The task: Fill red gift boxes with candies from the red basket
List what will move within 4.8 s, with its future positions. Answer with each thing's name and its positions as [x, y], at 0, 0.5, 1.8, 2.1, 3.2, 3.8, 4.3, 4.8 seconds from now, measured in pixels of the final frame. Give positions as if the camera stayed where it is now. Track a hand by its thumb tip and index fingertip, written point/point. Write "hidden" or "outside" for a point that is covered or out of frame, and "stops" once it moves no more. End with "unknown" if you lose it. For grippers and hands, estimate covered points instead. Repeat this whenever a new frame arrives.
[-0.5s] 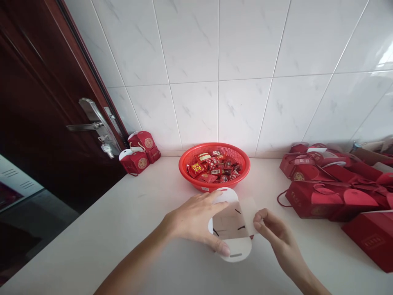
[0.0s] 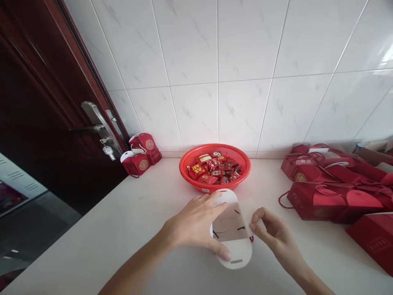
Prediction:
left hand: [231, 260]/[230, 212] [230, 261]/[236, 210] [221, 186]/[226, 175] [213, 180]/[221, 169] [219, 167]/[222, 157] [221, 159]/[219, 160] [220, 145]/[219, 157] [225, 147]/[225, 157]
right hand: [250, 220]/[255, 229] [249, 220]/[254, 229] [229, 156]/[228, 158] [230, 157]/[228, 159] [219, 165]/[224, 161] [225, 158]/[223, 157] [223, 156]/[222, 157] [225, 154]/[225, 157]

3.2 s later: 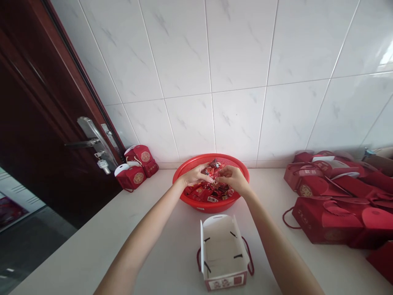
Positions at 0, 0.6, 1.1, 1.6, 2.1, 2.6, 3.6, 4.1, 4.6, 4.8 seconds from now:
handful of red wrapped candies: hidden hidden hidden [224, 170] [230, 167] stops
left hand: [214, 182]/[218, 170] [217, 172]/[215, 172] [215, 157]/[216, 169] [220, 159]/[221, 170] [217, 162]/[216, 169] [212, 176]/[212, 176] [219, 177]/[211, 178] [211, 170]/[210, 175] [212, 171]/[207, 173] [213, 171]/[205, 171]
right hand: [214, 179]/[221, 174] [220, 172]/[219, 170] [217, 170]/[217, 171] [220, 168]/[221, 170] [225, 163]/[226, 165] [232, 162]/[234, 164] stops

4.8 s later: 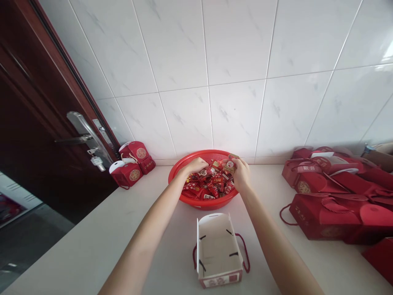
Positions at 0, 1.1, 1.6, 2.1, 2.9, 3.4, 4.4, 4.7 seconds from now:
left hand: [210, 168]/[202, 168] [214, 191]/[218, 181] [216, 192]/[220, 179] [214, 184]/[218, 179] [207, 168]/[206, 162] unknown

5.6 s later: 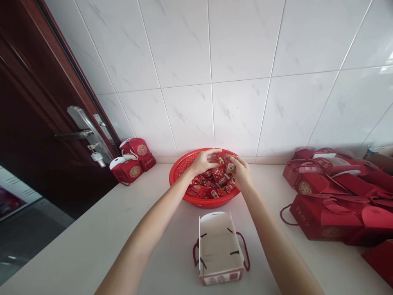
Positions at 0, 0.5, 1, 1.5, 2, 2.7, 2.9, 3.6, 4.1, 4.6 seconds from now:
handful of red wrapped candies: [230, 166] [228, 165] [231, 165] [233, 164] [234, 163] stops
left hand: [223, 166]/[223, 152] [223, 160]/[223, 154] [218, 158]/[220, 157] [218, 178]/[216, 179] [203, 159]/[205, 158] [212, 177]/[218, 173] [209, 168]/[213, 162] [223, 189]/[226, 181] [223, 189]/[229, 177] [220, 183]/[231, 177]
right hand: [229, 156]/[227, 157] [226, 156]/[225, 157] [229, 155]/[227, 156] [233, 155]/[231, 156] [234, 159]/[235, 159] [235, 158]/[235, 157] [237, 157]/[237, 157] stops

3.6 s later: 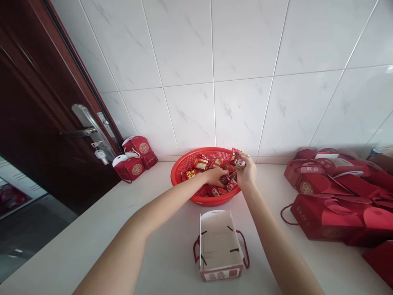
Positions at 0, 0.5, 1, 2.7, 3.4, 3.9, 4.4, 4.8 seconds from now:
handful of red wrapped candies: [238, 160] [238, 160] [237, 159] [237, 159] [230, 158] [214, 159] [210, 168] [210, 174]
right hand: [239, 156]/[241, 156] [239, 156]/[241, 156] [240, 155]/[241, 155] [238, 156]/[239, 155] [233, 156]/[234, 155] [218, 157]/[214, 153] [212, 168]/[210, 164] [215, 173]/[210, 170]

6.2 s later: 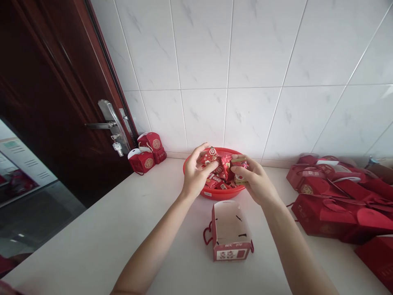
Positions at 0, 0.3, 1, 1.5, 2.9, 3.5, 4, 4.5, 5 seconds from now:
handful of red wrapped candies: [225, 164] [228, 164] [229, 163] [230, 162] [233, 165] [233, 165] [236, 165] [236, 166] [234, 170]
left hand: [218, 161]/[210, 145] [225, 164]/[222, 158] [225, 161]/[224, 163] [223, 161]/[215, 145] [228, 178]/[225, 160] [227, 172]/[226, 159] [225, 168]/[225, 155] [224, 167]/[222, 153] [229, 176]/[231, 159]
right hand: [231, 167]/[232, 162] [233, 165]/[234, 159] [233, 165]/[234, 158] [235, 162]/[236, 157] [238, 164]/[240, 157] [238, 164]/[239, 157] [242, 164]/[242, 157] [242, 165]/[242, 157] [238, 170]/[236, 163]

